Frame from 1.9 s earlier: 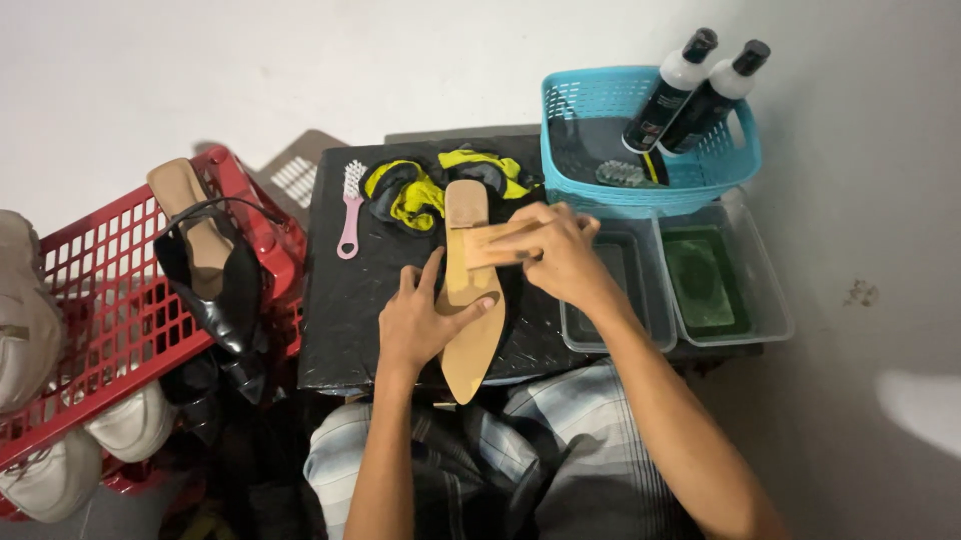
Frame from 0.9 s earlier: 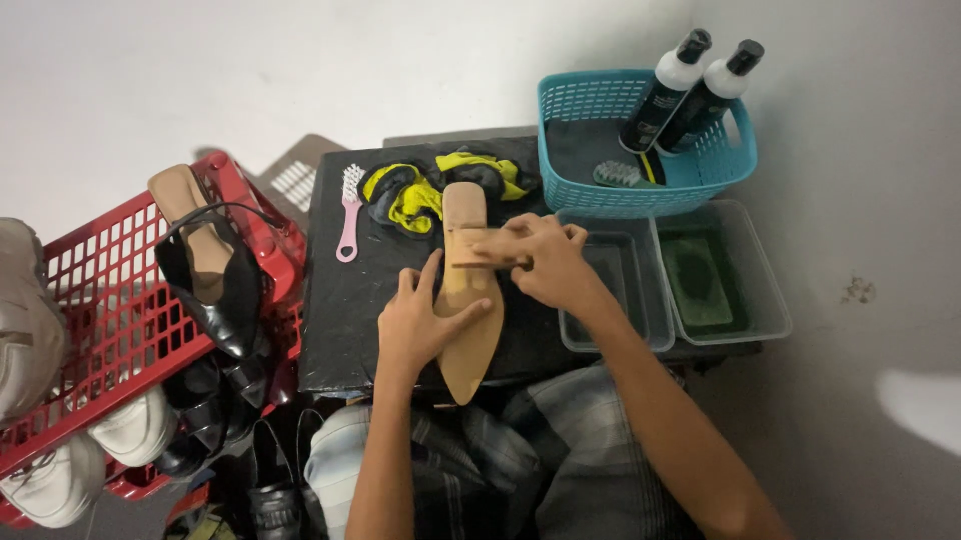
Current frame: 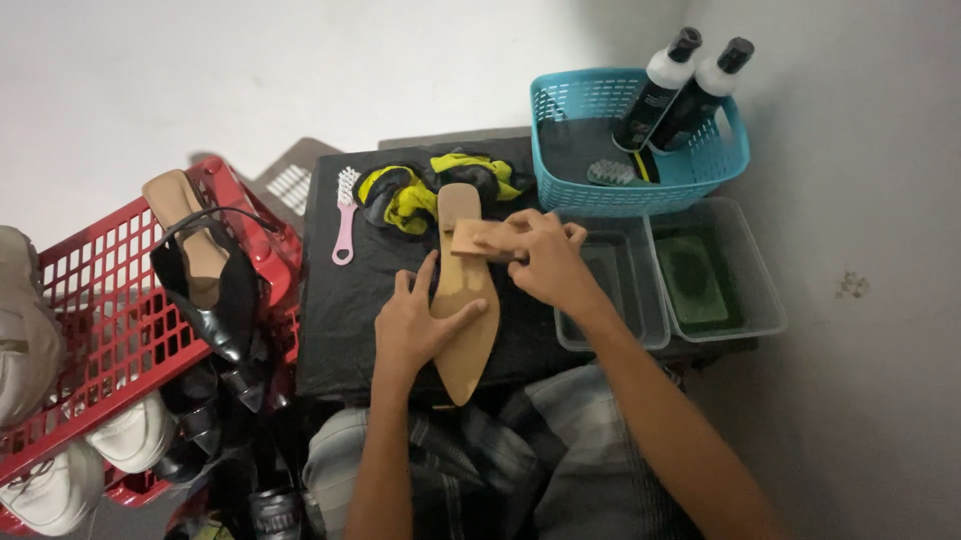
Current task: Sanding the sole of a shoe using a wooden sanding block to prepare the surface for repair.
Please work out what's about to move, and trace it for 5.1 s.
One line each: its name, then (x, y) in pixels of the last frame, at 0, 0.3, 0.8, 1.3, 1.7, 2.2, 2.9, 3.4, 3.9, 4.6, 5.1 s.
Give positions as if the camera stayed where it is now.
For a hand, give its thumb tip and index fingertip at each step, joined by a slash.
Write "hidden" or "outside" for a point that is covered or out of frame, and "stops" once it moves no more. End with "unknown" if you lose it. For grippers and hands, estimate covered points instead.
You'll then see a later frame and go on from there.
wooden block brush: (488, 240) (488, 237) (475, 246) (472, 246) (471, 249) (473, 244) (470, 247) (467, 250) (481, 237) (485, 248) (488, 236)
right hand: (509, 270)/(504, 239) (510, 266)/(510, 258) (484, 273)/(475, 264) (486, 272)/(479, 263) (489, 278)/(469, 254) (488, 252)/(486, 236) (481, 275)/(471, 260) (481, 278)/(471, 265) (497, 265)/(481, 249) (511, 282)/(488, 261) (509, 269)/(492, 246)

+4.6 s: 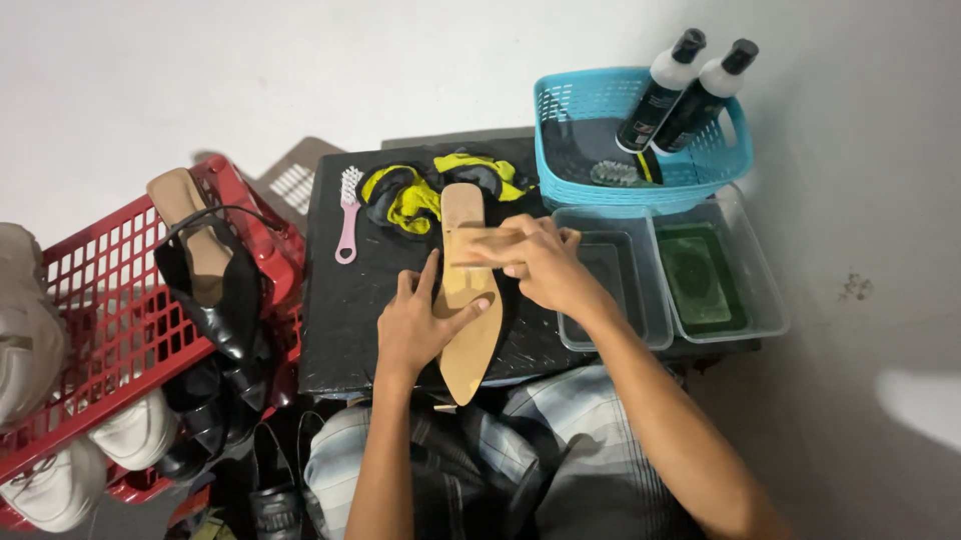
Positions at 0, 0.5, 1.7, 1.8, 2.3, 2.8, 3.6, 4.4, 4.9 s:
right hand: (514, 282)/(491, 261) (511, 269)/(494, 246) (507, 271)/(486, 249) (508, 265)/(490, 247) (509, 278)/(473, 256) (510, 276)/(470, 242) (511, 272)/(486, 252) (514, 271)/(481, 244) (513, 274)/(486, 252)

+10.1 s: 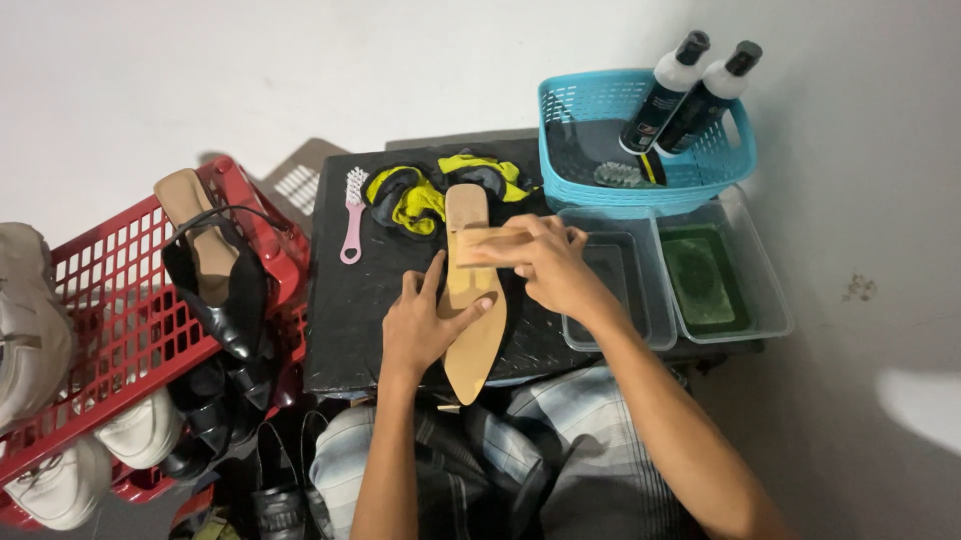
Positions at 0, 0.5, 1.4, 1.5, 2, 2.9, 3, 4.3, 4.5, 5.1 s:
right hand: (520, 275)/(481, 250) (520, 275)/(483, 243) (521, 269)/(487, 247) (522, 273)/(489, 251) (514, 271)/(487, 240) (509, 271)/(482, 244) (512, 271)/(485, 248) (496, 271)/(484, 256) (492, 283)/(473, 247) (494, 283)/(472, 254)

